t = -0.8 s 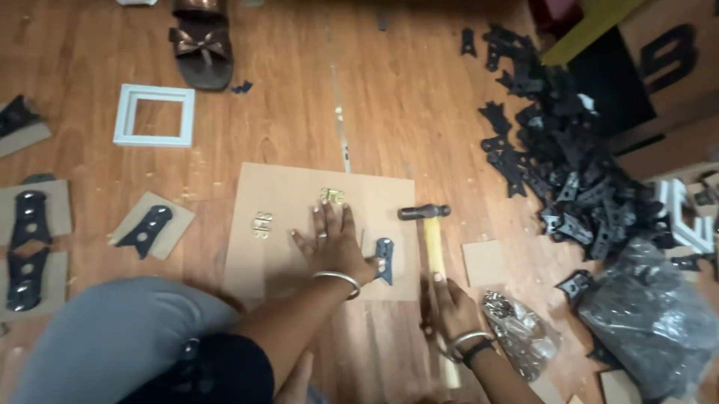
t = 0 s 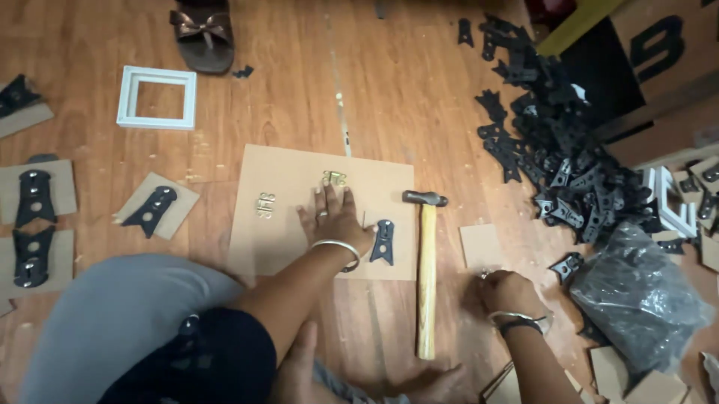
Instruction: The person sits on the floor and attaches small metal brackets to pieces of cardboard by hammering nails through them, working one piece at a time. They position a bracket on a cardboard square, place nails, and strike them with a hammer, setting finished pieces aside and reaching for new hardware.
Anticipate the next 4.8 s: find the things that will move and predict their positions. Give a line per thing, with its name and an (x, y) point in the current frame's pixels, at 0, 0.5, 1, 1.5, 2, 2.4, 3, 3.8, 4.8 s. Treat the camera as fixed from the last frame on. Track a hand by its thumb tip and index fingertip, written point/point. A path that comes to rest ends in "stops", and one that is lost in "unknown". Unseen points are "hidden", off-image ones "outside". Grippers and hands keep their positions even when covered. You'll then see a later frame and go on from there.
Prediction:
left hand: (373, 230)/(343, 189) (379, 255)/(342, 189) (379, 255)/(342, 187) (376, 253)/(341, 188) (375, 253)/(341, 189) (378, 251)/(343, 187) (378, 255)/(342, 185) (376, 251)/(341, 183) (380, 247)/(344, 181)
right hand: (481, 282)/(484, 283) (497, 266)/(503, 269) (399, 236)/(396, 233) (394, 238)/(392, 236) (388, 238)/(388, 238) (400, 236)/(408, 225) (450, 308)/(456, 290) (440, 298)/(446, 282) (473, 281)/(466, 277)

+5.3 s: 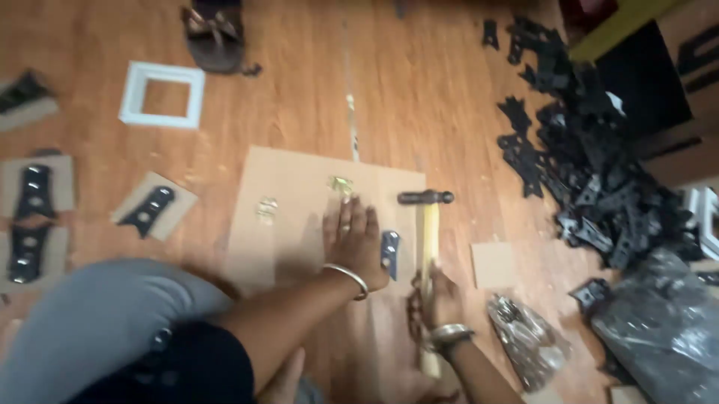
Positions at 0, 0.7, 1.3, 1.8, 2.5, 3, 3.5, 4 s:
wooden-handled hammer: (429, 264) (427, 270) (434, 286) (432, 284) (447, 274) (399, 263) (405, 247) (404, 230)
black bracket on cardboard square: (390, 251) (391, 244) (388, 245) (384, 246) (365, 245) (346, 228) (340, 219) (340, 208)
left hand: (386, 274)/(367, 210) (392, 274)/(397, 239) (400, 286)/(396, 234) (401, 282)/(397, 243) (346, 221)/(331, 211) (342, 261)/(338, 207) (338, 252)/(324, 197) (339, 250)/(324, 194)
right hand: (437, 273)/(418, 289) (399, 278)/(406, 283) (404, 288)/(415, 304) (405, 286)/(415, 302) (422, 285)/(436, 298) (403, 302)/(414, 301) (401, 277)/(418, 283) (399, 267)/(416, 272)

